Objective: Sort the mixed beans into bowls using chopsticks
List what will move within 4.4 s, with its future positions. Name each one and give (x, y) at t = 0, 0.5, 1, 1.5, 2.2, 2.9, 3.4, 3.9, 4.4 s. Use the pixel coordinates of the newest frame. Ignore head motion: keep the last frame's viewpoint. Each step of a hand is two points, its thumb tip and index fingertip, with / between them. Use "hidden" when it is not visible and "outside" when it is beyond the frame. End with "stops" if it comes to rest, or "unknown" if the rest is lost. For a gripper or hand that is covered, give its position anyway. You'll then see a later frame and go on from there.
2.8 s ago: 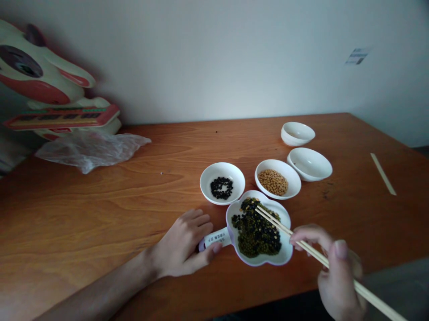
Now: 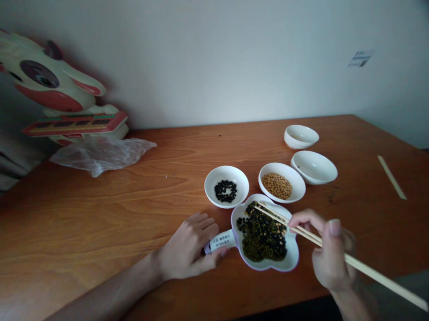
pair of wooden chopsticks: (332, 250) (320, 233) (335, 241) (342, 254) (339, 278) (320, 273) (312, 269) (318, 264) (321, 261)
right hand: (333, 224)/(291, 232) (325, 209)/(287, 225) (417, 250)/(312, 237) (420, 263)/(316, 248) (374, 268)/(302, 260) (338, 258)/(287, 254) (324, 257)/(284, 254) (395, 293)/(300, 259) (362, 259)/(299, 249)

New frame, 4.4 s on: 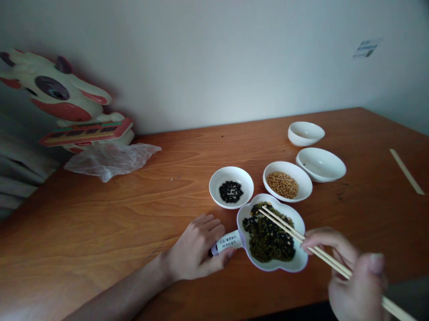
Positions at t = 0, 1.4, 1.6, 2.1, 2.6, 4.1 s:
pair of wooden chopsticks: (331, 261) (336, 269) (334, 269) (330, 270) (335, 270) (341, 273)
right hand: (375, 259)/(307, 249) (340, 247)/(297, 250) (350, 252)/(300, 251) (334, 247)/(292, 250) (345, 248)/(296, 251) (361, 258)/(303, 257)

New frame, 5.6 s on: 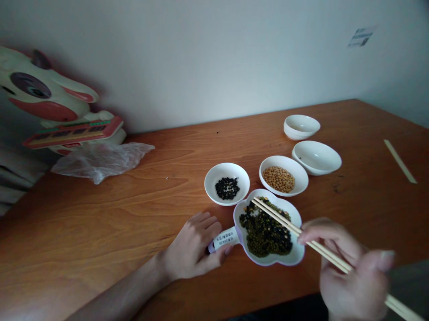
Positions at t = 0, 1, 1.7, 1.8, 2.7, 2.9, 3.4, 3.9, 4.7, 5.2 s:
pair of wooden chopsticks: (332, 257) (348, 282) (347, 274) (347, 272) (339, 272) (342, 275) (353, 254) (341, 237) hidden hidden
left hand: (230, 248)/(218, 249) (230, 247)/(217, 248) (229, 246)/(218, 248) (229, 246)/(217, 248) (230, 246)/(217, 248) (229, 246)/(217, 248) (230, 245)/(218, 246) (226, 239)/(223, 231) stops
right hand: (393, 260)/(303, 245) (411, 289)/(329, 277) (406, 272)/(314, 259) (406, 271)/(315, 259) (358, 255)/(303, 255) (372, 263)/(307, 259) (357, 231)/(330, 240) (325, 229)/(318, 224) unknown

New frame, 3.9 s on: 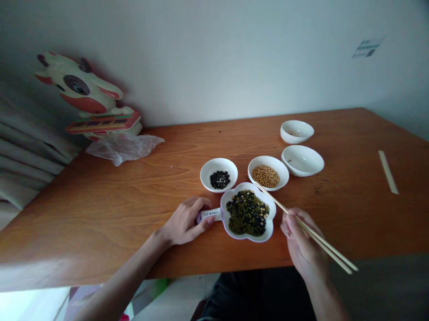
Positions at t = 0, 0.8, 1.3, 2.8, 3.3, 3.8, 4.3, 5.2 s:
pair of wooden chopsticks: (302, 225) hidden hidden (283, 206) (297, 191) (280, 210) (276, 214) (280, 207)

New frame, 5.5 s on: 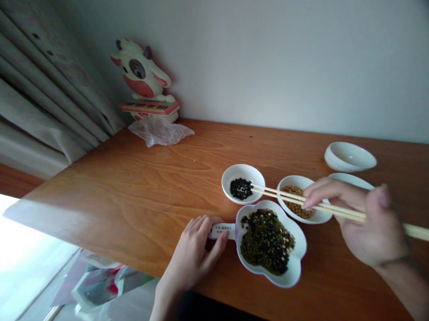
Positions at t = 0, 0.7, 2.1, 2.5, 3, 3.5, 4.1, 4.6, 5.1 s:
pair of wooden chopsticks: (335, 210) (340, 203) (343, 210) (317, 206) (311, 207) (305, 206) (312, 199) (301, 197) (305, 199)
right hand: (372, 175)/(307, 203) (301, 189)/(306, 220) (301, 189)/(304, 223) (282, 194)/(291, 220) (276, 195)/(289, 222) (272, 200)/(287, 220) (279, 188)/(287, 220) (278, 180)/(284, 215) (278, 183)/(285, 219)

